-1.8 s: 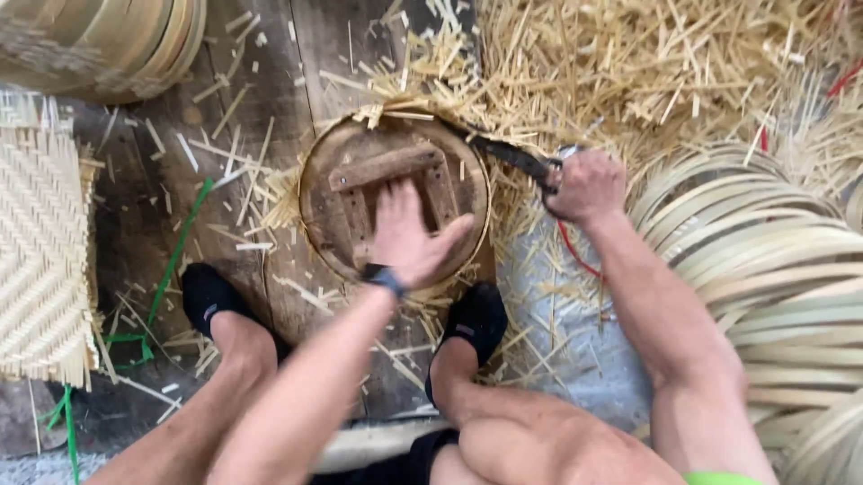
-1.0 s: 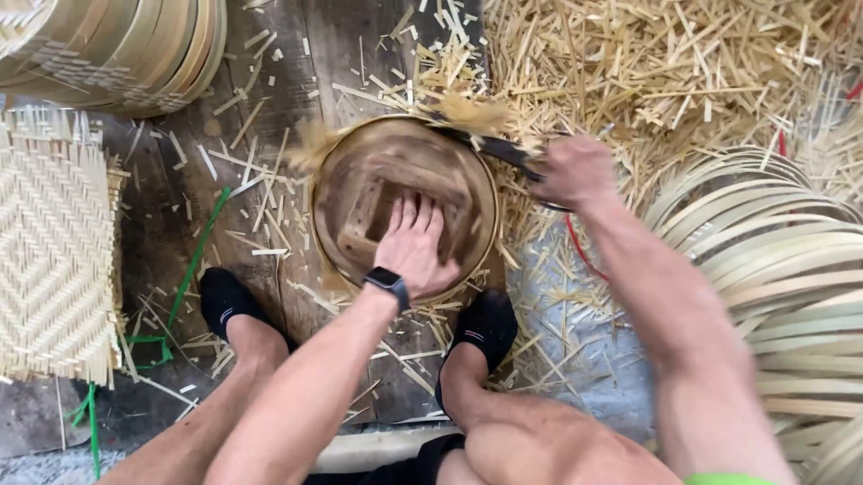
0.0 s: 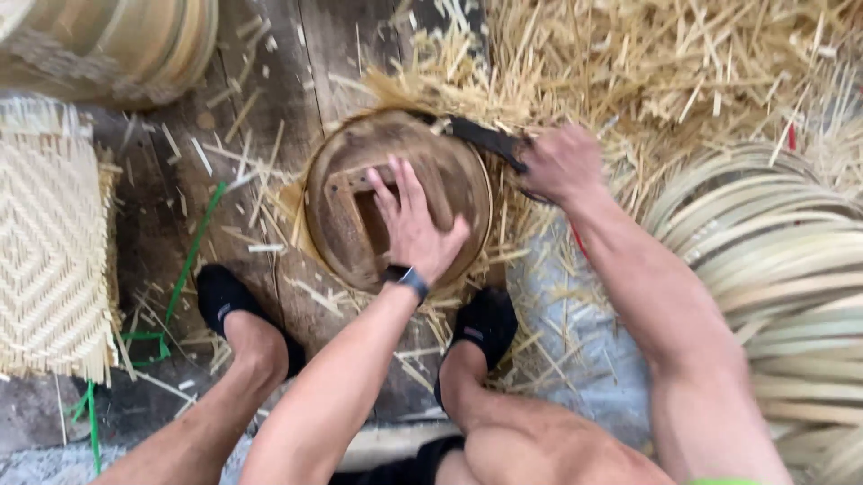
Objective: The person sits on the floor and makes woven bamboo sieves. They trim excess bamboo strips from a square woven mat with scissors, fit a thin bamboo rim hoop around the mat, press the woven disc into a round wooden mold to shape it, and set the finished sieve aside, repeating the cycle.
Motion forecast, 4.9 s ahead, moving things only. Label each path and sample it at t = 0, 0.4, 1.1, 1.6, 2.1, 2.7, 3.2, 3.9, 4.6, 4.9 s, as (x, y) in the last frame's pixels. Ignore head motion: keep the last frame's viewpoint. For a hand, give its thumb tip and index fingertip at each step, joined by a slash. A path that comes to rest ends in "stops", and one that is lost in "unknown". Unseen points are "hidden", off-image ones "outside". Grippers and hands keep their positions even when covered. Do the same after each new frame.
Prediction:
large black scissors: (507, 148) (497, 138) (535, 158) (544, 149) (535, 151) (513, 154) (514, 150) (503, 138) (548, 278) (645, 96)
left hand: (460, 213)/(394, 155) (459, 240)/(426, 163) (439, 246)/(432, 184) (462, 236)/(416, 174) (446, 259)/(430, 188) (419, 278)/(438, 210) (470, 226)/(405, 168) (450, 248)/(432, 175) (448, 251)/(433, 181) (452, 243)/(433, 173)
right hand: (529, 162)/(551, 153) (520, 161)/(549, 153) (560, 163)/(582, 177) (570, 172)/(580, 180) (564, 163)/(578, 173) (529, 167)/(556, 152) (522, 169)/(556, 158) (533, 159)/(551, 154) (548, 297)/(564, 296) (618, 130)/(624, 142)

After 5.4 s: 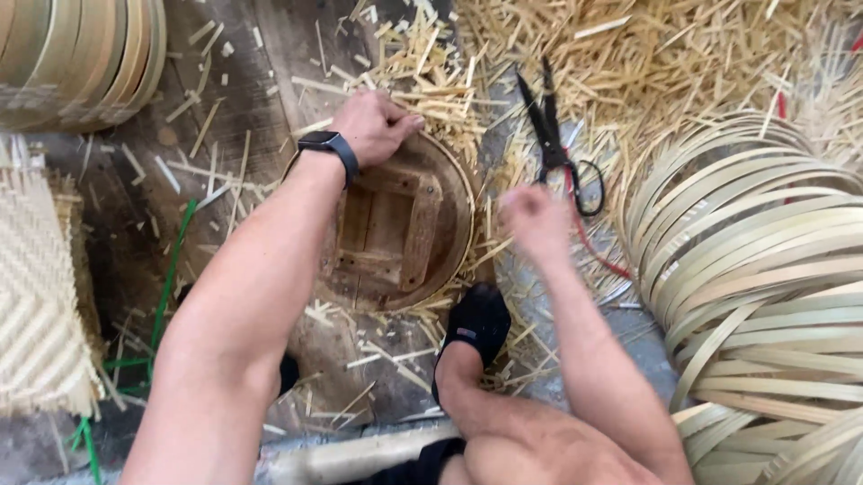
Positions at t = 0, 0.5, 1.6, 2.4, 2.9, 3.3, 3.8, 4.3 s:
round wooden mold: (382, 218) (376, 223) (376, 220) (363, 228) (362, 353) (421, 288) (423, 317) (381, 313)
round woven bamboo sieve: (382, 216) (376, 220) (385, 210) (379, 204) (398, 228) (247, 140) (358, 182) (341, 139)
left hand: (421, 127)/(411, 125) (416, 122)/(406, 122) (314, 270)/(311, 268) (316, 249)/(310, 249) (328, 311)/(311, 240) (73, 152)/(122, 142) (264, 143)/(256, 141) (344, 262)/(364, 242)
right hand: (506, 203)/(516, 194) (467, 213)/(474, 216) (466, 256)/(473, 250) (453, 221)/(465, 201) (517, 194)/(458, 171) (503, 218)/(464, 191) (492, 257)/(468, 247) (485, 265)/(466, 264)

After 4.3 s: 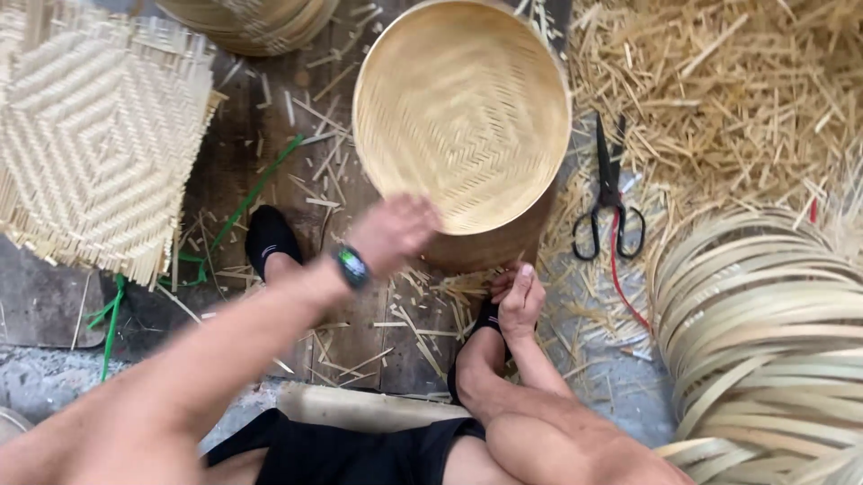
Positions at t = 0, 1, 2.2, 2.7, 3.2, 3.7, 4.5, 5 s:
round wooden mold: (492, 247) (417, 153) (417, 153) (417, 153) (417, 153) hidden hidden hidden
square woven bamboo mat: (92, 141) hidden (473, 152) (471, 164) (509, 170) (479, 163) (488, 161) (490, 202)
right hand: (527, 266)/(505, 264) (516, 260)/(501, 270) (590, 188)/(595, 164) (518, 205)/(565, 178) (451, 227)/(459, 179) (463, 228)/(475, 179) outside unknown

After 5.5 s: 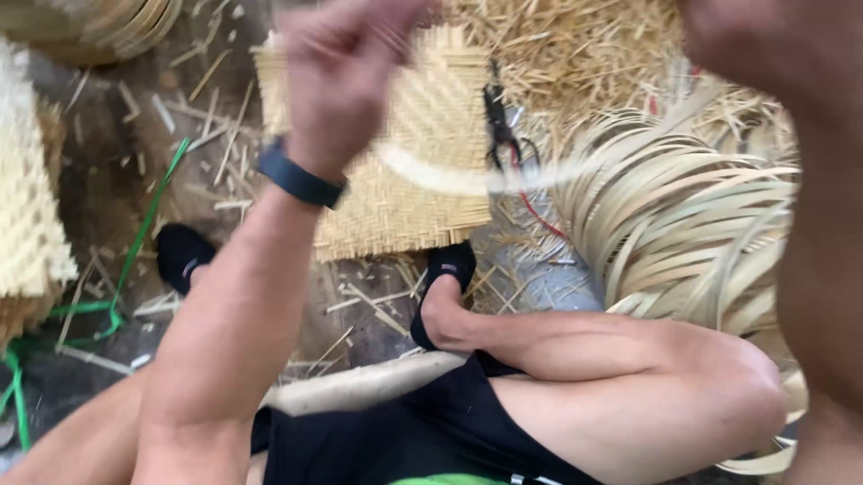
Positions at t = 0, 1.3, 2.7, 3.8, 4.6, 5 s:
thin bamboo rim hoop: (539, 67) (406, 61) (363, 77) (375, 137) (375, 136) (380, 141)
left hand: (398, 21)/(409, 8) (305, 109)/(267, 79) (210, 104)/(259, 131) (277, 140)/(269, 133) (284, 136)/(276, 135) (284, 140)/(278, 141)

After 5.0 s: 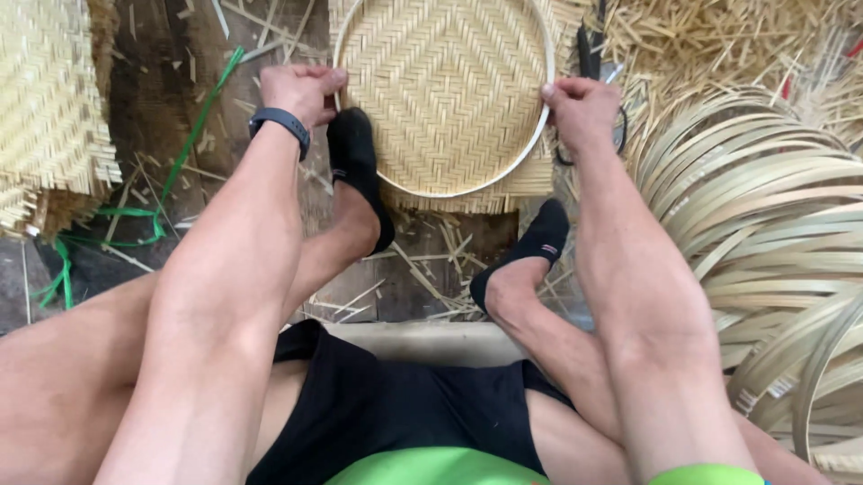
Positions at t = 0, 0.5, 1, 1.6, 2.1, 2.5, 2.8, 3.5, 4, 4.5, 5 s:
square woven bamboo mat: (445, 88) (445, 88) (445, 88) (470, 47) (466, 62) (465, 70) (461, 64) (457, 70) (451, 87) (434, 81) (448, 77)
thin bamboo rim hoop: (444, 84) (433, 79) (467, 47) (449, 91) (449, 98) (447, 99) (443, 91) (446, 87) (440, 96) (428, 93) (441, 91)
right hand: (546, 87)/(550, 83) (535, 88)/(542, 84) (392, 162)/(404, 95) (424, 133)/(428, 101) outside/(535, 1) (543, 31)/(522, 74) (546, 33)/(525, 73) (382, 183)/(386, 142) (375, 191)/(381, 148) (578, 55)/(548, 49) (535, 68)/(528, 71)

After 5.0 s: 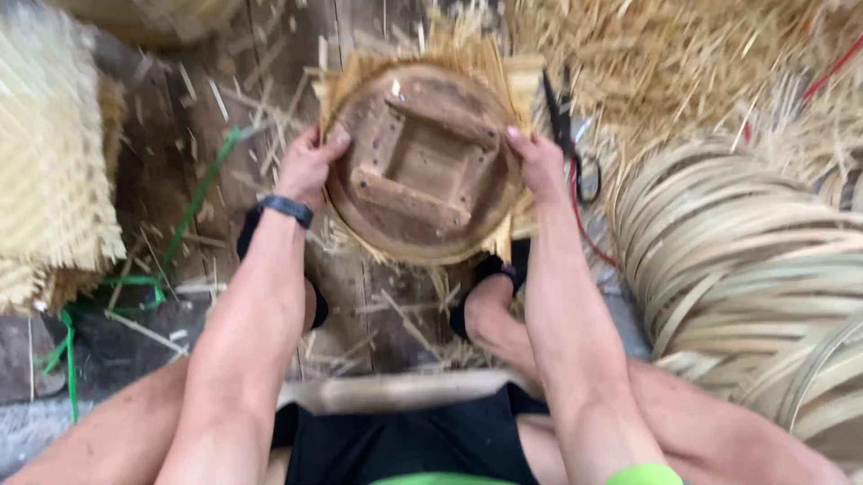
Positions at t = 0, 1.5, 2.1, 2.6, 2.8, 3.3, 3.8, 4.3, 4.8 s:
large black scissors: (564, 143) (539, 157) (564, 175) (521, 171) (523, 166) (525, 164) (527, 154) (503, 159) (500, 155)
round wooden mold: (423, 162) (410, 189) (407, 152) (406, 166) (404, 169) (396, 174) (391, 174) (391, 187) (394, 188)
square woven bamboo mat: (423, 156) (410, 182) (414, 152) (410, 168) (408, 172) (397, 177) (392, 178) (390, 189) (391, 187)
thin bamboo rim hoop: (423, 159) (409, 186) (409, 152) (406, 166) (404, 169) (396, 174) (391, 174) (391, 187) (394, 188)
left hand: (343, 138)/(342, 126) (445, 133)/(425, 99) (440, 182)/(411, 96) (456, 206)/(435, 133) (451, 210)/(437, 136) (422, 232)/(443, 166) (426, 223)/(416, 171) (443, 231)/(411, 171) (418, 241)/(420, 181)
right hand: (508, 132)/(502, 133) (540, 205)/(576, 182) (539, 200)/(562, 207) (513, 192)/(549, 195) (532, 182)/(555, 191) (535, 178)/(555, 184) (534, 178)/(549, 183) (522, 167)/(540, 174) (516, 167)/(540, 170)

